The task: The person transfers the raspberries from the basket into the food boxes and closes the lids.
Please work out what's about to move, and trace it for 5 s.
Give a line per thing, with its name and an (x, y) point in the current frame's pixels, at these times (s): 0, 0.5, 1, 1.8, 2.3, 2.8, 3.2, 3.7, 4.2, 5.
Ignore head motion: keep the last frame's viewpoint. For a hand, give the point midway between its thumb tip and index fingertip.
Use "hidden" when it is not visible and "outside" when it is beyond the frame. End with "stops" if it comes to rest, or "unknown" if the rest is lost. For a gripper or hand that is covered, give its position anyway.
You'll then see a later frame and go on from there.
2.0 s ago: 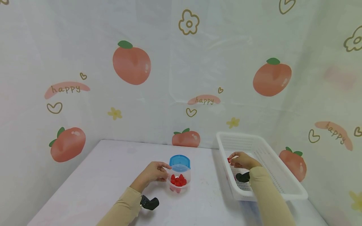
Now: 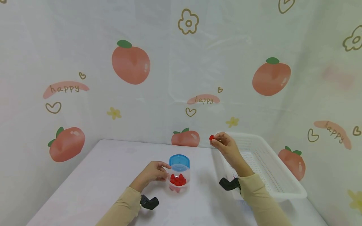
red raspberry: (212, 138) (194, 155) (187, 168) (184, 174) hidden hidden hidden hidden hidden hidden
right hand: (212, 141) (193, 157) (186, 171) (183, 177) (183, 177) (183, 177) (191, 167) (226, 131) (235, 139) (231, 170)

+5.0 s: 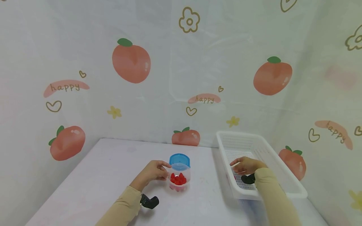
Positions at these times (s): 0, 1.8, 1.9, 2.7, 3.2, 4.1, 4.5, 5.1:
red raspberry: hidden hidden (234, 172) (232, 154) (232, 142) (213, 145) (202, 153) (190, 166)
right hand: (231, 170) (234, 179) (233, 176) (231, 157) (232, 144) (212, 147) (201, 156) (188, 168)

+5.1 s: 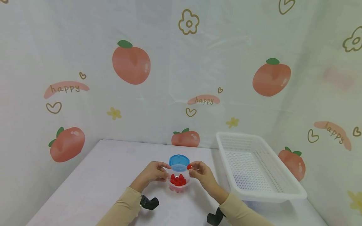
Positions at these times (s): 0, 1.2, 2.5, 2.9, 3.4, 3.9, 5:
right hand: (187, 169) (185, 175) (200, 151) (227, 133) (235, 138) (230, 155) (232, 176)

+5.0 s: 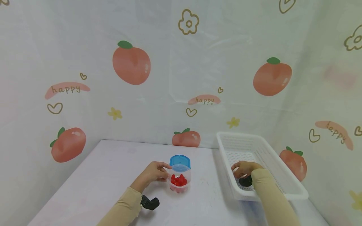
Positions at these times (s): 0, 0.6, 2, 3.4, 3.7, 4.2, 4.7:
red raspberry: hidden hidden (235, 145) (212, 144) (200, 153) (192, 165) (189, 172)
right hand: (232, 177) (232, 179) (234, 146) (210, 146) (198, 155) (190, 166) (186, 173)

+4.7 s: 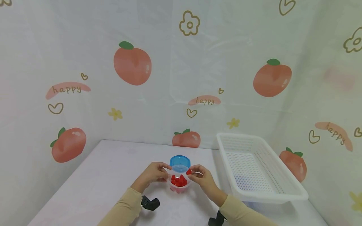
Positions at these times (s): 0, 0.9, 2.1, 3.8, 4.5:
right hand: (187, 173) (186, 175) (214, 144) (234, 179) (237, 186)

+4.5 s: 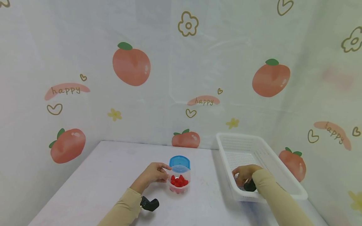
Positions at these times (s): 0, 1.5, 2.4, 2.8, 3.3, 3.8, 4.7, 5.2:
red raspberry: hidden (232, 155) (227, 135) (214, 142) (198, 156) (190, 169) (186, 174) hidden
right hand: (236, 186) (231, 158) (226, 136) (213, 144) (197, 158) (187, 170) (183, 175) (183, 175)

